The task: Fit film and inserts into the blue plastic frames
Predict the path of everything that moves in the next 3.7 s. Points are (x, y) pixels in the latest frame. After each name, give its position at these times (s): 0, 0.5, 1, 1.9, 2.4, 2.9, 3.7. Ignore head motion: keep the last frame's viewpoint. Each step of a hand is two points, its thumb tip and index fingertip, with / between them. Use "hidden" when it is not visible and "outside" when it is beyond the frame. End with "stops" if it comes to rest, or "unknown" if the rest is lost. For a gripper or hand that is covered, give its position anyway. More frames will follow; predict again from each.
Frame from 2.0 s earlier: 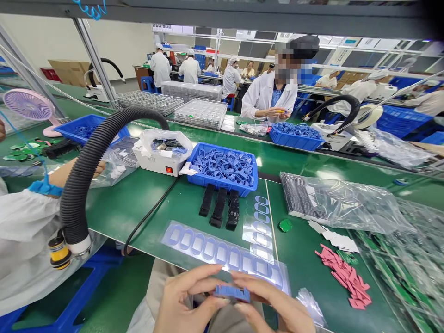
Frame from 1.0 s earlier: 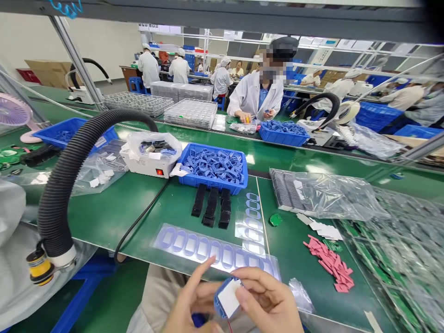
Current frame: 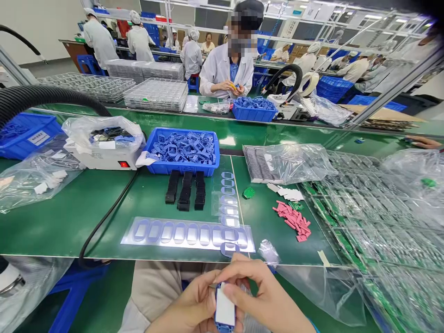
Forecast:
blue plastic frame with white insert: (225, 307) (213, 298) (214, 291) (219, 295) (217, 294) (218, 292) (209, 293)
small pink rubber strip: (237, 309) (239, 308) (238, 309) (235, 310) (223, 314) (221, 312) (222, 300)
left hand: (216, 292)/(238, 279) (204, 278)/(221, 275) (207, 272)/(222, 269) (210, 276)/(227, 270) (210, 278)/(224, 271) (211, 279)/(226, 269) (198, 306)/(203, 266)
right hand: (222, 283)/(213, 283) (246, 311)/(241, 308) unknown

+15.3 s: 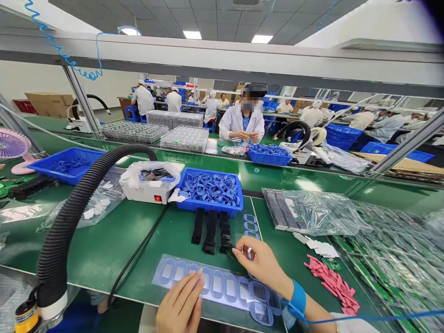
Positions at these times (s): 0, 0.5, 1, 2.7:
small dark glass display panel: (248, 253) outside outside outside
right hand: (234, 249)/(239, 258) outside (275, 332)/outside outside

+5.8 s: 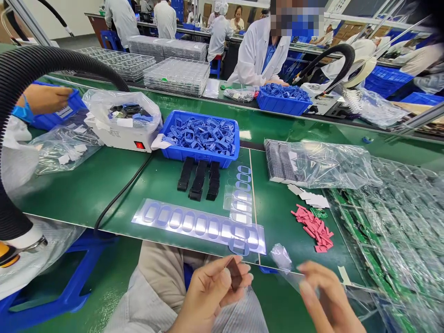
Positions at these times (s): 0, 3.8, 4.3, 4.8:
small dark glass display panel: (234, 273) (284, 243) (265, 257) (238, 277)
open blue plastic frame: hidden (225, 250) (236, 272) (238, 279)
left hand: (233, 268)/(240, 258) (208, 207)/(245, 255) (210, 223)/(260, 259) (211, 226)/(265, 276)
right hand: (297, 285)/(294, 285) (286, 255)/(286, 238) unknown

